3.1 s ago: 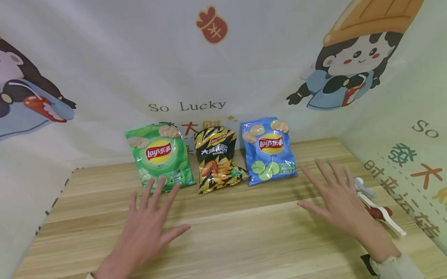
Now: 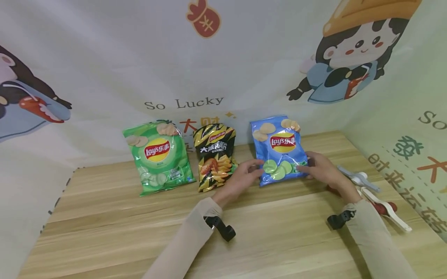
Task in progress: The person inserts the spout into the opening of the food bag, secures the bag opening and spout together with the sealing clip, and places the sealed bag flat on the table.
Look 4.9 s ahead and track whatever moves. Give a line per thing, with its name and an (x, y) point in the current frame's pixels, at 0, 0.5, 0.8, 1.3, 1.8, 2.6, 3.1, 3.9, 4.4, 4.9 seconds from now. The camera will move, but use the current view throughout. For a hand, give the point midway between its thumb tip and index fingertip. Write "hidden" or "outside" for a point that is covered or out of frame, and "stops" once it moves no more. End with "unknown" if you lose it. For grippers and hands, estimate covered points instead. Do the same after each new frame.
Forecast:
blue Lay's chip bag: (279, 150) (276, 151) (274, 148) (266, 148) (247, 171) (235, 216) stops
dark red sealing clip: (367, 202) (367, 202) (367, 202) (367, 202) (367, 202) (367, 202) (367, 202) (367, 202) (367, 202) (353, 205)
left hand: (257, 163) (251, 160) (252, 158) (241, 158) (224, 180) (211, 221) (212, 230) (207, 219) (213, 219) (219, 231)
right hand: (287, 159) (284, 156) (282, 154) (274, 157) (259, 178) (246, 217) (247, 226) (299, 199) (334, 185) (346, 192)

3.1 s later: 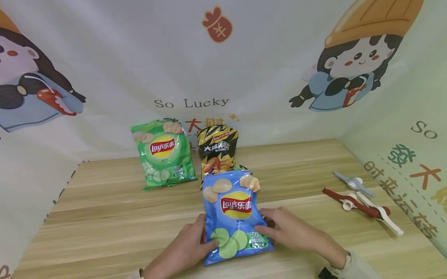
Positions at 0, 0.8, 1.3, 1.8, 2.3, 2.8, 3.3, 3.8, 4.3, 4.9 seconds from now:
dark red sealing clip: (353, 201) (353, 201) (353, 201) (349, 200) (351, 200) (348, 199) (330, 191) (292, 199) (255, 200) (232, 192)
white plastic spout: (349, 203) (349, 203) (349, 203) (347, 203) (348, 202) (346, 200) (329, 190) (291, 198) (256, 195) (232, 184)
left hand: (213, 226) (209, 214) (215, 214) (220, 226) (230, 215) (249, 205) (258, 202) (251, 195) (230, 192) (206, 189)
right hand: (247, 222) (298, 199) (331, 187) (342, 195) (344, 206) (343, 205) (325, 192) (292, 196) (263, 194) (246, 189)

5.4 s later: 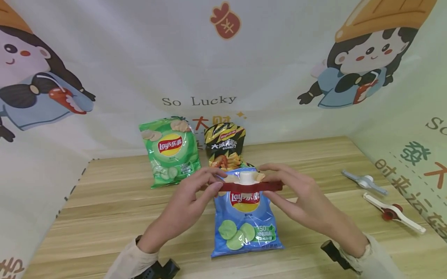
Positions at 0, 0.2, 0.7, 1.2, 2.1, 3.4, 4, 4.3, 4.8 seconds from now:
dark red sealing clip: (248, 188) (252, 192) (254, 197) (254, 199) (256, 198) (244, 205) (246, 210) (247, 210) (238, 243)
white plastic spout: (247, 179) (252, 182) (254, 187) (254, 189) (256, 188) (259, 206) (255, 206) (258, 202) (262, 197)
left hand: (216, 186) (219, 189) (220, 193) (222, 195) (224, 191) (224, 192) (227, 196) (227, 196) (218, 228)
right hand: (254, 187) (252, 188) (256, 190) (258, 196) (257, 190) (253, 202) (251, 202) (252, 199) (257, 194)

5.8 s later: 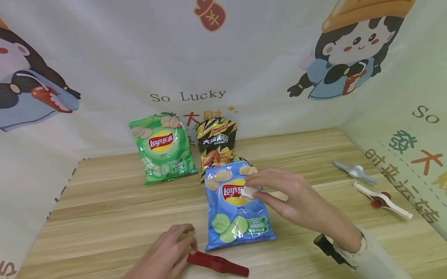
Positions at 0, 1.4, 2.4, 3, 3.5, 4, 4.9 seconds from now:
blue Lay's chip bag: (237, 205) (237, 205) (239, 206) (234, 199) (232, 200) (226, 198) (214, 213)
dark red sealing clip: (219, 264) (207, 267) stops
white plastic spout: (249, 192) (257, 170) (253, 159) (257, 153) (258, 151) (256, 160) (239, 180)
left hand: (193, 244) (206, 186) (217, 164) (213, 159) (212, 162) (208, 164) (220, 173)
right hand: (244, 188) (250, 165) (246, 153) (250, 149) (252, 147) (249, 154) (232, 176)

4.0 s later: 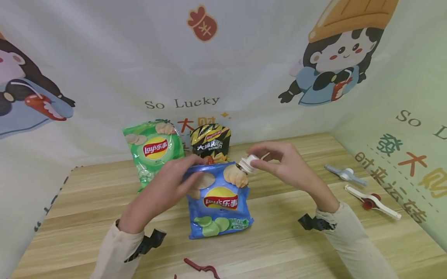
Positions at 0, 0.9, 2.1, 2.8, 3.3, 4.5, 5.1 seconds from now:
blue Lay's chip bag: (219, 201) (207, 216) (210, 207) (211, 213) (211, 213) (207, 208) (209, 206)
white plastic spout: (249, 164) (233, 183) (234, 178) (232, 178) (232, 179) (223, 170) (219, 171)
left hand: (202, 168) (214, 177) (220, 182) (223, 180) (225, 176) (219, 168) (219, 168)
right hand: (242, 158) (226, 180) (227, 174) (227, 174) (227, 176) (222, 255) outside

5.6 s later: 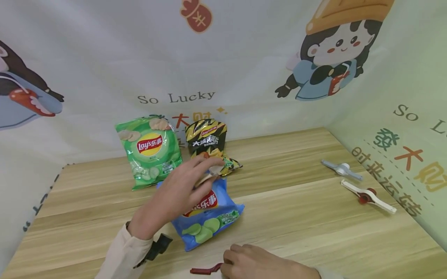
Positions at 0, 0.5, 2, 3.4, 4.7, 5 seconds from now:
blue Lay's chip bag: (203, 208) (201, 210) (201, 208) (205, 217) stops
dark red sealing clip: (216, 269) (218, 265) (255, 167) (251, 168) (247, 186) (244, 194)
white plastic spout: (215, 169) (214, 171) (211, 168) (221, 179) stops
left hand: (216, 170) (216, 171) (212, 168) (221, 178) stops
right hand: (221, 270) (224, 266) (257, 175) (252, 173) (244, 189) (241, 198)

